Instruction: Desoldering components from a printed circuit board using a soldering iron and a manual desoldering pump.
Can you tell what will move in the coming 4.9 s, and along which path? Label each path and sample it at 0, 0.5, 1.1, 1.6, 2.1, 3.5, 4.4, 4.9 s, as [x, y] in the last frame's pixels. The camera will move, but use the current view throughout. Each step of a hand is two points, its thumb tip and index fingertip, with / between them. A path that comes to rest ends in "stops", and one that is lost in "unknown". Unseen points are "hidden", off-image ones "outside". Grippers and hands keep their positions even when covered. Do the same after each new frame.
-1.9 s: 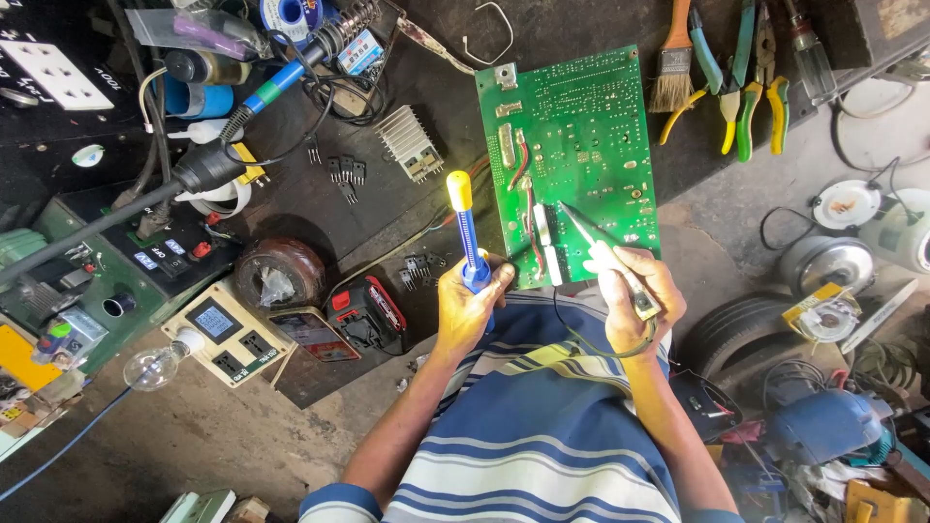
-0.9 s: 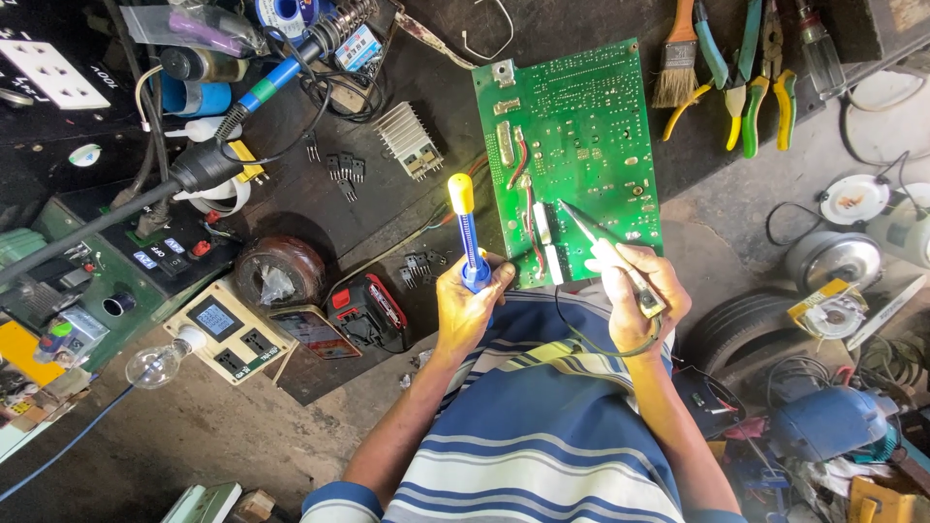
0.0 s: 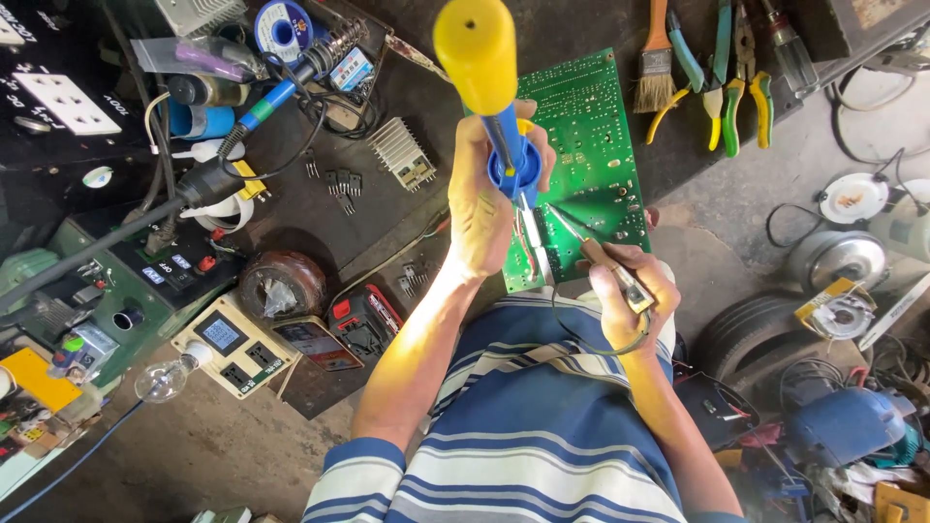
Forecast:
blue and yellow desoldering pump: [510, 160] [528, 149] [511, 150] [503, 152] [354, 156] [570, 376] [489, 332] [503, 314]
soldering iron with yellowish handle: [613, 270] [612, 267] [613, 268] [609, 265] [657, 274] [685, 327] [606, 287] [571, 287]
left hand: [482, 176]/[528, 106] [500, 165]/[542, 114] [490, 120]/[527, 121] [475, 169]/[521, 119] [322, 203]/[403, 129] [579, 381]/[575, 356] [508, 319]/[516, 291] [517, 312]/[517, 278]
right hand: [584, 265]/[598, 257] [599, 265]/[601, 254] [599, 265]/[602, 251] [588, 258]/[597, 248] [647, 259]/[655, 259] [674, 352]/[673, 346] [581, 296]/[608, 268] [548, 274]/[564, 266]

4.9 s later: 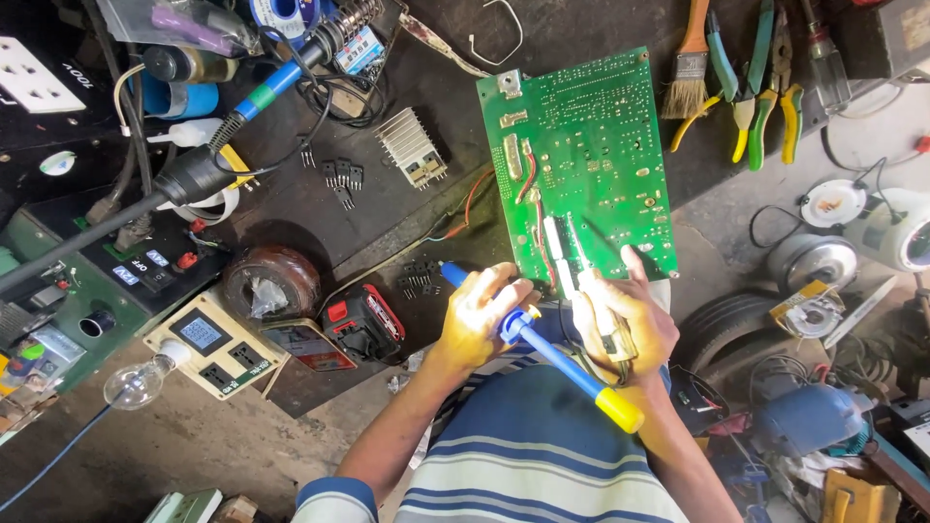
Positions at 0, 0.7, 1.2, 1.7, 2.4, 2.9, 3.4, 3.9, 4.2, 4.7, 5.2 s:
left hand: [535, 325]/[534, 287] [543, 315]/[538, 297] stops
right hand: [575, 291]/[591, 282] [573, 297]/[579, 287] [567, 305]/[579, 292] [570, 302]/[578, 288] [572, 302]/[576, 293] [573, 299]/[577, 293] [575, 302]/[579, 297] [574, 300]/[579, 291] [574, 299]/[579, 288] [574, 298]/[577, 291] [592, 302]/[599, 288]

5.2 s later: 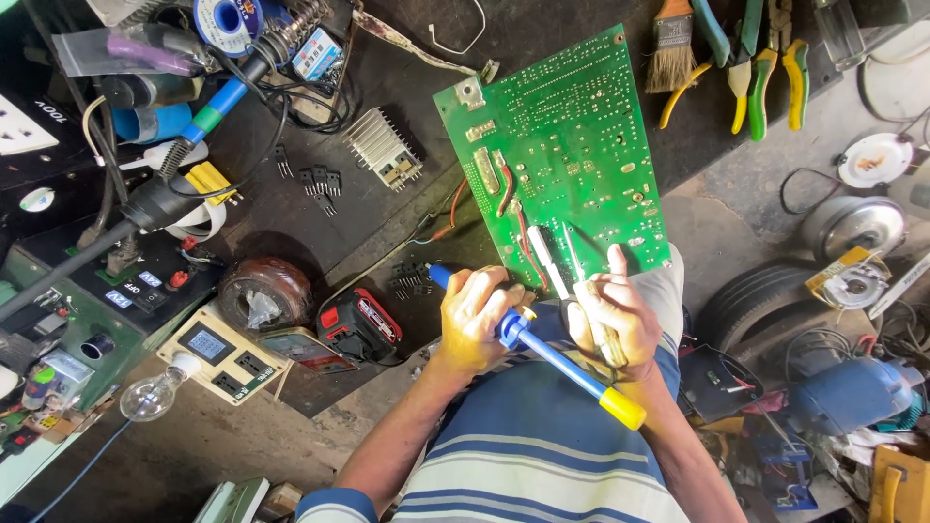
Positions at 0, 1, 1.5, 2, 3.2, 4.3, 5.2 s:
blue and yellow desoldering pump: [514, 330] [515, 331] [514, 331] [384, 319] [519, 231] [510, 215] [562, 377]
soldering iron with yellowish handle: [593, 311] [618, 301] [627, 298] [630, 294] [628, 285] [634, 288] [698, 413]
left hand: [531, 312]/[526, 293] [531, 309]/[524, 294] [530, 315]/[523, 295] [355, 343]/[419, 266] [492, 296]/[545, 181] [471, 275]/[546, 187] [552, 381]/[552, 353]
right hand: [574, 299]/[580, 285] [603, 289]/[610, 283] [599, 288]/[612, 281] [597, 289]/[614, 277] [587, 277]/[605, 261] [595, 281]/[610, 273] [685, 437]/[698, 406]

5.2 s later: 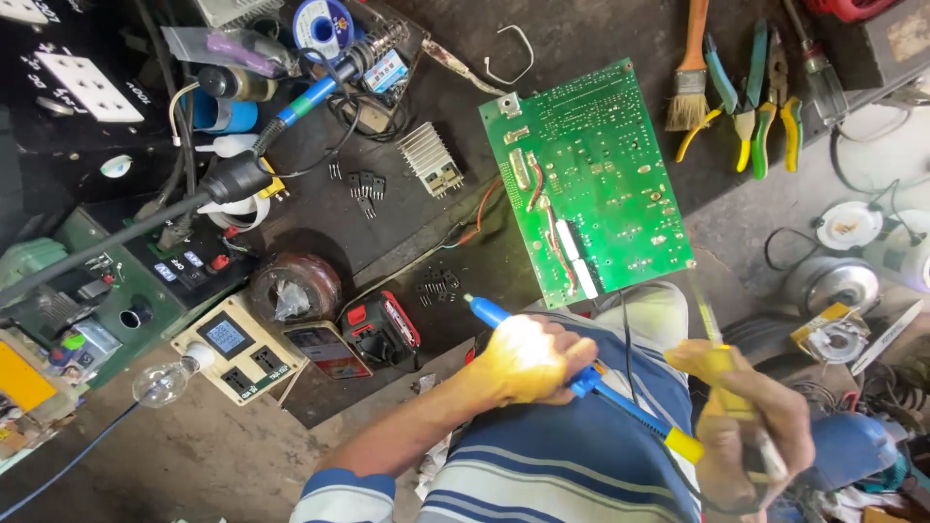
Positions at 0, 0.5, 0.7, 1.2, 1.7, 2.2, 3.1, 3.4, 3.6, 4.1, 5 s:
blue and yellow desoldering pump: [584, 379] [588, 392] [571, 371] [486, 326] [494, 342] [494, 340] [496, 335] [495, 333] [495, 331] [477, 328] [568, 226]
soldering iron with yellowish handle: [729, 389] [662, 372] [637, 348] [686, 304] [654, 292] [656, 286] [663, 286] [662, 284] [663, 284] [654, 287] [642, 291]
left hand: [573, 385]/[575, 355] [594, 401]/[602, 374] [579, 383]/[583, 360] [539, 335]/[535, 304] [548, 338]/[538, 325] [546, 339]/[540, 324] [550, 333]/[540, 320] [549, 331]/[540, 318] [549, 329]/[539, 316] [534, 327]/[526, 314] [573, 249]/[608, 212]
right hand: [719, 412]/[730, 382] [657, 388]/[657, 363] [625, 356]/[625, 331] [672, 297]/[681, 289] [635, 279]/[651, 276] [632, 274]/[642, 273] [640, 273]/[656, 270] [635, 271]/[649, 270] [634, 268]/[650, 268] [628, 268]/[639, 270] [614, 272]/[625, 263]

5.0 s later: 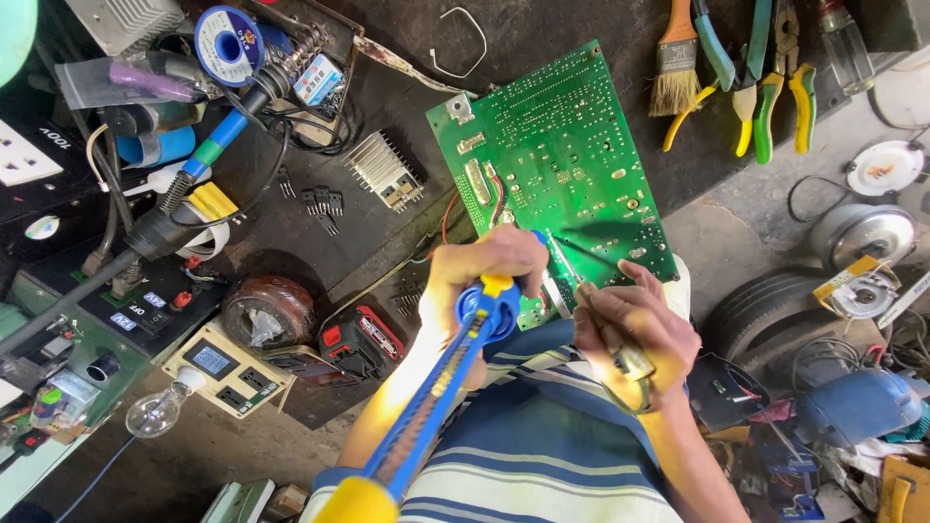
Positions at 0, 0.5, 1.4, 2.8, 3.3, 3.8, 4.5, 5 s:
blue and yellow desoldering pump: [482, 317] [514, 273] [530, 235] [280, 248] [559, 390] [576, 425] [526, 397] [544, 371]
soldering iron with yellowish handle: [607, 328] [602, 333] [599, 333] [669, 367] [771, 399] [655, 418] [714, 349] [626, 315]
left hand: [476, 363]/[540, 282] [510, 333]/[547, 217] [525, 245]/[563, 179] [204, 329]/[336, 204] [551, 392]/[547, 369] [604, 417]/[593, 407] [541, 380]/[535, 372] [537, 365]/[546, 344]
right hand: [579, 304]/[588, 297] [573, 313]/[582, 303] [569, 324]/[577, 309] [647, 354]/[653, 335] [789, 430]/[781, 384] [648, 439]/[646, 399] [748, 399]/[697, 335] [601, 300]/[602, 301]

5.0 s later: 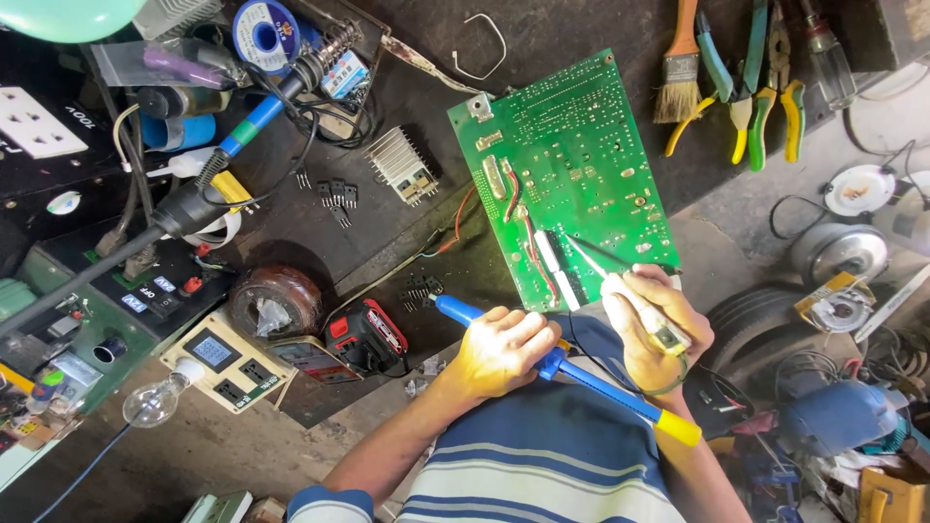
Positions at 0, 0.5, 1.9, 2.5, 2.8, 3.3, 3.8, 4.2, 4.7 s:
blue and yellow desoldering pump: [552, 362] [552, 363] [442, 286] [516, 261] [564, 233] [561, 202] [556, 191] [557, 191] [531, 180]
left hand: [545, 356]/[556, 335] [545, 351]/[558, 332] [390, 353]/[496, 271] [483, 310]/[554, 202] [567, 236]/[616, 174] [540, 217]/[592, 157] [519, 218]/[585, 147] [524, 205]/[587, 157] [516, 147]/[572, 153]
right hand: [612, 290]/[613, 290] [604, 291]/[619, 285] [600, 300]/[621, 284] [598, 299]/[615, 288] [602, 305]/[614, 290] [607, 311]/[616, 287] [609, 326]/[627, 292] [611, 322]/[634, 288] [595, 327]/[613, 293]

